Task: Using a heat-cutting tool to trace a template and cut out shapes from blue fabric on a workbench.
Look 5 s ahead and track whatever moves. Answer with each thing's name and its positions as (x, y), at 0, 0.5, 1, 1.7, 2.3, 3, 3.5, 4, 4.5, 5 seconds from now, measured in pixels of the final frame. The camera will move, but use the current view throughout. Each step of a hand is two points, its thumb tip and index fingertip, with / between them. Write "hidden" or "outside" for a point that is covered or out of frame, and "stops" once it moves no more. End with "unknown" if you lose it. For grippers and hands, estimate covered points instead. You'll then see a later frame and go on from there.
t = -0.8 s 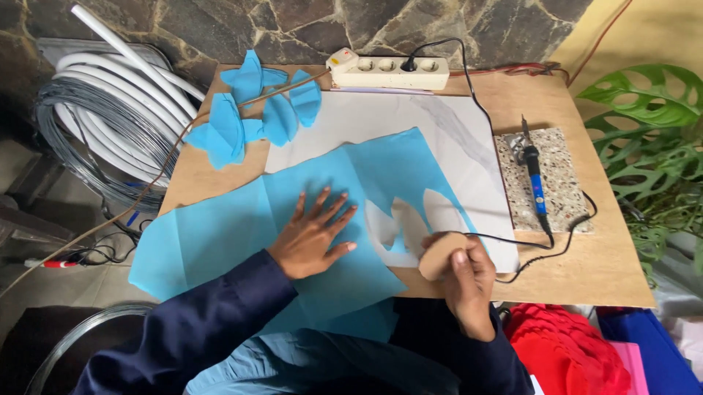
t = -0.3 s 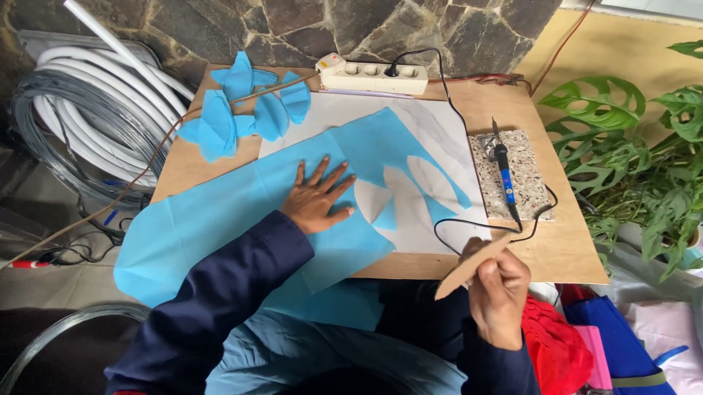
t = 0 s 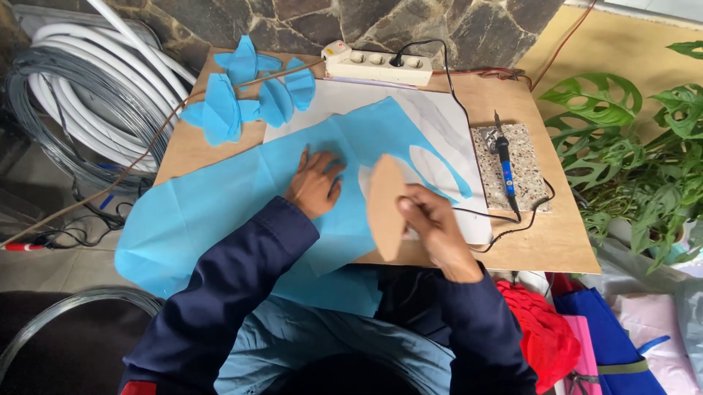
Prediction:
brown cardboard petal template: (386, 206) (353, 211) (352, 212) (344, 223) (321, 222) (332, 216) (369, 183) (364, 193) stops
large blue fabric sheet: (275, 203) (283, 209) (280, 211) (281, 208) (271, 204) (274, 204) (274, 188) stops
left hand: (340, 185)/(343, 169) (241, 211)/(228, 187) (171, 269)/(135, 271) (118, 232)/(164, 217) (112, 234)/(128, 232) (86, 175)/(75, 184) (340, 229)/(331, 203) (345, 218)/(340, 202) (343, 220)/(361, 202) (371, 219)/(361, 199)
right hand: (403, 202)/(393, 194) (360, 204)/(359, 192) (362, 203)/(359, 189) (351, 213)/(353, 212) (323, 210)/(330, 211) (339, 204)/(344, 205) (384, 171)/(377, 170) (376, 185)/(376, 184) (405, 210)/(397, 199) (407, 207)/(404, 194)

